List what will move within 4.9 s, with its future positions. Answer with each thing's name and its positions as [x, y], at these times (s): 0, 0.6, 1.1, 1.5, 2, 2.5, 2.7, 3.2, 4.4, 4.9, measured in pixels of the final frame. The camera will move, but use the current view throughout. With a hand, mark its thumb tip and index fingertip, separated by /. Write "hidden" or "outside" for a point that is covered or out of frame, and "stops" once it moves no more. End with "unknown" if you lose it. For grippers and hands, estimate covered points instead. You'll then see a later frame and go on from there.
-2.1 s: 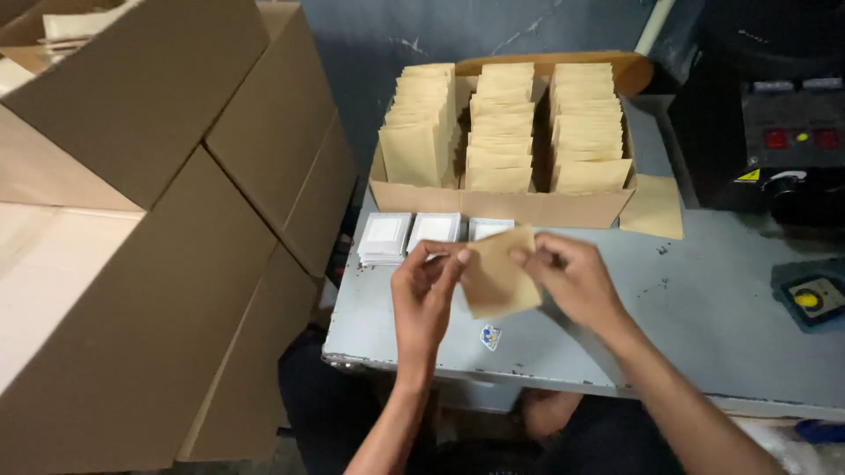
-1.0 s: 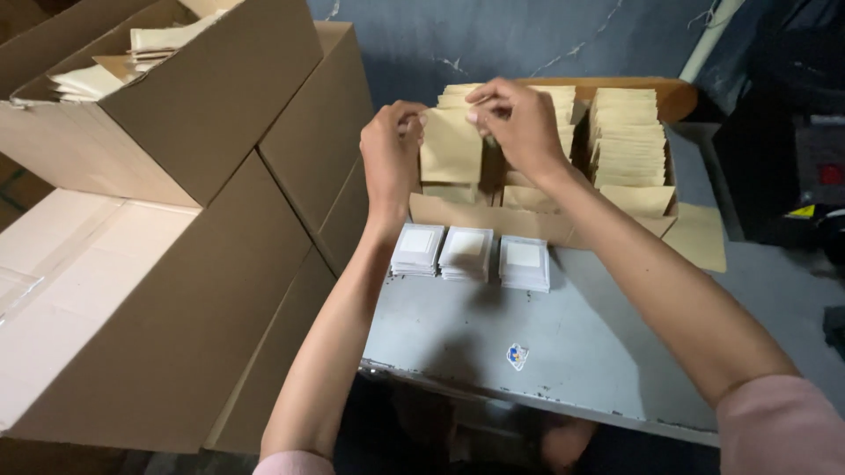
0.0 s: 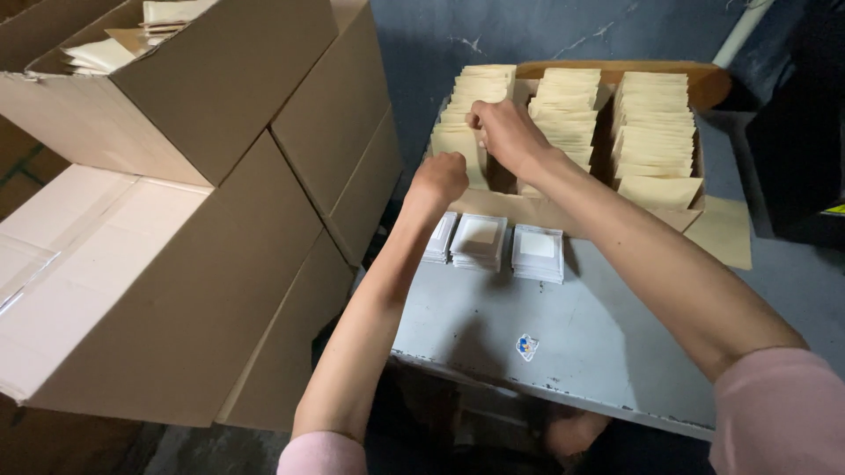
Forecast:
tan paper pouch: [722, 231] [722, 231] [722, 231] [714, 220] [712, 226] [572, 297] [552, 298] [546, 301] [542, 317] [552, 304]
left hand: [458, 175]/[454, 176] [453, 196]/[484, 171] [529, 291]/[546, 278] [522, 308]/[536, 296] [521, 312]/[536, 301] [536, 310]/[525, 285] [515, 297]/[514, 295] [501, 287]/[513, 293] [512, 292]/[509, 285] [550, 329]/[539, 317]
right hand: [483, 143]/[476, 132] [630, 133]/[619, 133] [698, 269]/[707, 226] [714, 248]/[696, 239] [740, 249]/[726, 228] [602, 295]/[603, 287] [589, 297]/[581, 293] [582, 310]/[585, 305] [566, 328]/[576, 295] [554, 335]/[563, 323]

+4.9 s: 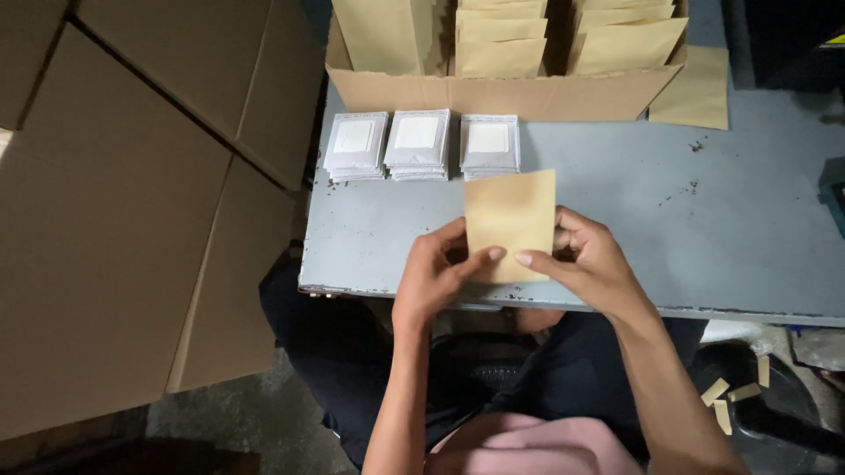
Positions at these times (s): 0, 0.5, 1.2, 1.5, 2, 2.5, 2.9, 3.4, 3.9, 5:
tan paper pouch: [510, 226] [503, 221] [506, 212] [503, 212] [503, 214] [508, 215] [515, 217] [528, 209] [514, 228] [421, 224]
left hand: [511, 253]/[498, 240] [468, 221]/[459, 215] [471, 218]/[464, 213] [465, 214]/[459, 211] [466, 215]/[458, 210] [451, 214]/[457, 216] [453, 218]/[463, 218] [478, 230]/[471, 214] [465, 224]/[464, 213] [433, 228]/[372, 198]
right hand: [516, 257]/[525, 241] [529, 234]/[535, 231] [551, 211]/[563, 187] [549, 220]/[570, 191] [545, 224]/[558, 208] [550, 214]/[554, 222] [552, 220]/[543, 208] [582, 207]/[559, 195] [549, 229]/[533, 220] [502, 243]/[486, 231]

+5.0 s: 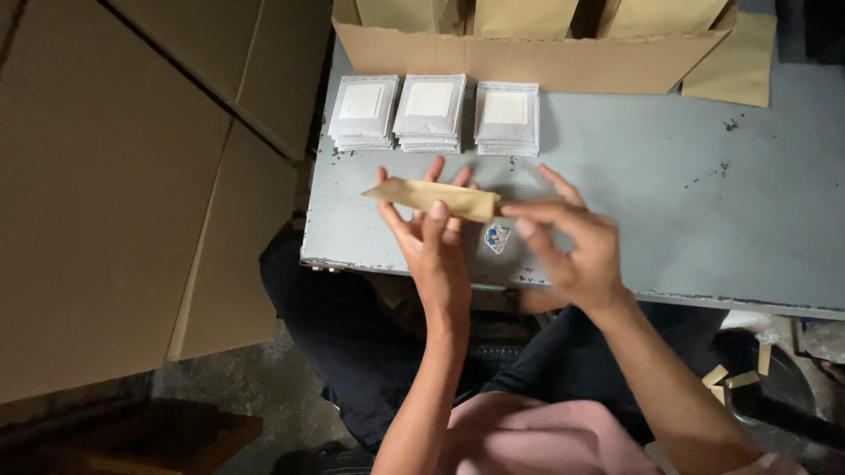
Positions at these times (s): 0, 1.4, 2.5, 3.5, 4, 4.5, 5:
tan paper pouch: [433, 199] [493, 187] [504, 197] [503, 196] [500, 207] [506, 196] [521, 186]
left hand: [447, 204]/[380, 170] [452, 192]/[449, 194] [457, 199]/[454, 201] [451, 203]/[448, 209] [436, 200]/[443, 199] [446, 203]/[450, 191] [452, 203]/[445, 175]
right hand: [521, 223]/[503, 209] [532, 191]/[555, 164] [540, 200]/[559, 184] [555, 193]/[553, 193] [555, 200]/[548, 220] [553, 198]/[544, 207] [584, 188]/[566, 198]

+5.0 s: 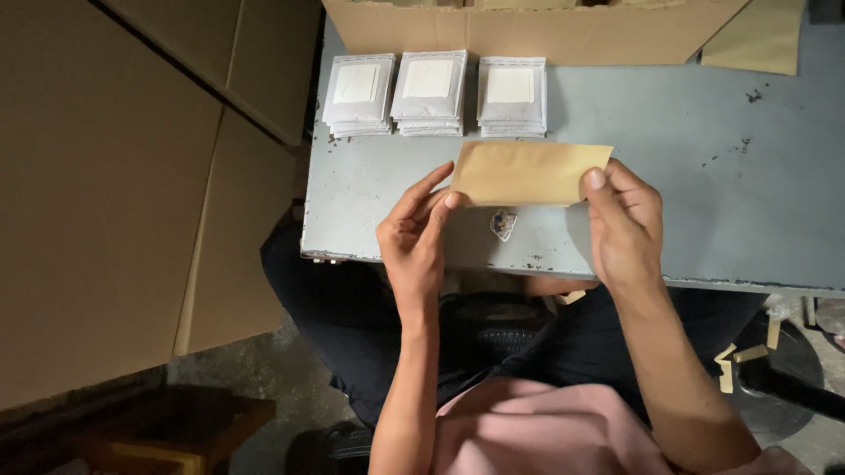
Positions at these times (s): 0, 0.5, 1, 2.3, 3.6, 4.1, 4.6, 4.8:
tan paper pouch: [528, 174] [465, 203] [414, 189] [429, 184] [470, 189] [477, 199] [545, 190] [504, 192]
white sachet: [511, 87] [511, 87] [511, 87] [546, 197] [537, 205] hidden hidden hidden
left hand: [455, 195]/[446, 164] [487, 217]/[396, 155] [400, 199]/[347, 176] [427, 179]/[364, 168] [486, 186]/[402, 163] [456, 187]/[433, 168] [477, 187]/[506, 181] [466, 184]/[477, 190]
right hand: [596, 174]/[576, 184] [497, 252]/[493, 223] [542, 100]/[564, 95] [538, 200]/[548, 186] [531, 209]/[545, 193] [519, 220]/[564, 173] [565, 184]/[560, 153] [510, 219]/[515, 192]

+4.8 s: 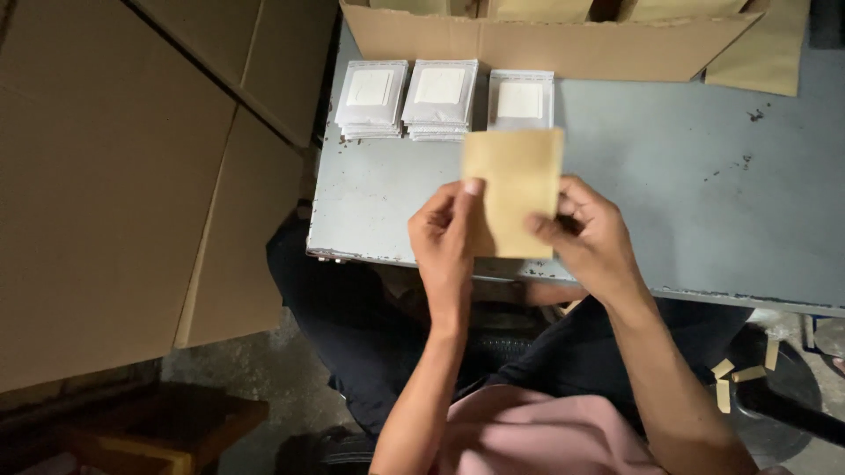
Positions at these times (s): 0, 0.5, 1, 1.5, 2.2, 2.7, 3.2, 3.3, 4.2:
tan paper pouch: [512, 193] [482, 185] [522, 246] [525, 240] [512, 191] [485, 56] outside outside outside
left hand: [475, 183]/[486, 191] [441, 189]/[442, 179] [521, 209]/[508, 183] [516, 210]/[510, 213] [503, 237]/[488, 199] [436, 63]/[428, 76] outside outside outside
right hand: [517, 219]/[523, 194] [524, 217]/[527, 233] [526, 229]/[539, 199] [538, 212]/[544, 209] [540, 178]/[536, 175] [535, 36]/[561, 31] outside outside outside

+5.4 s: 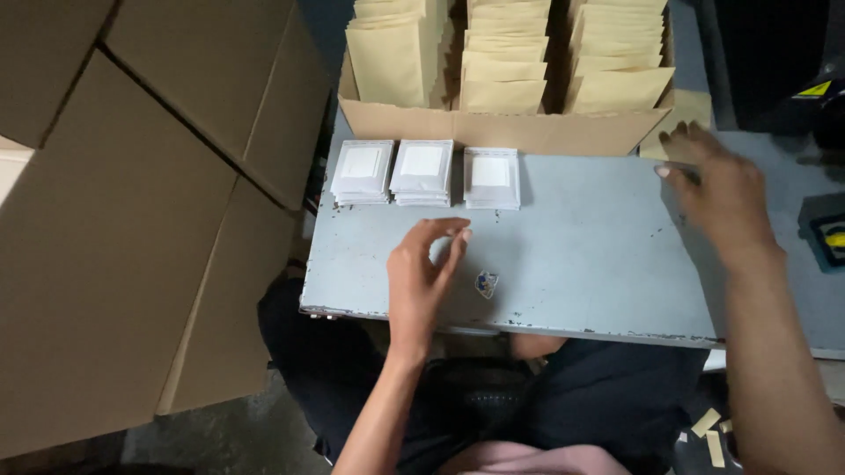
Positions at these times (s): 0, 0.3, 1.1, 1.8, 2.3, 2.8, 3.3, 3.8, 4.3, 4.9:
tan paper pouch: [684, 119] [681, 124] [499, 237] [499, 238] [500, 251] [500, 264] [507, 250] [514, 243] [498, 242] [500, 242]
left hand: [467, 235]/[471, 228] [465, 242]/[469, 237] [469, 249]/[460, 229] [449, 231]/[459, 228] [474, 260]/[443, 212] [476, 264]/[453, 223] [484, 264]/[476, 278] [475, 268]/[467, 267] [462, 249]/[454, 241] [465, 245]/[458, 238]
right hand: [666, 173]/[668, 132] [672, 166]/[667, 145] [539, 250]/[542, 215] [531, 254]/[538, 239] [552, 248]/[552, 223] [531, 262]/[538, 247] [515, 282]/[525, 247] [529, 253]/[535, 253] [541, 246]/[547, 237] [540, 253]/[562, 241]

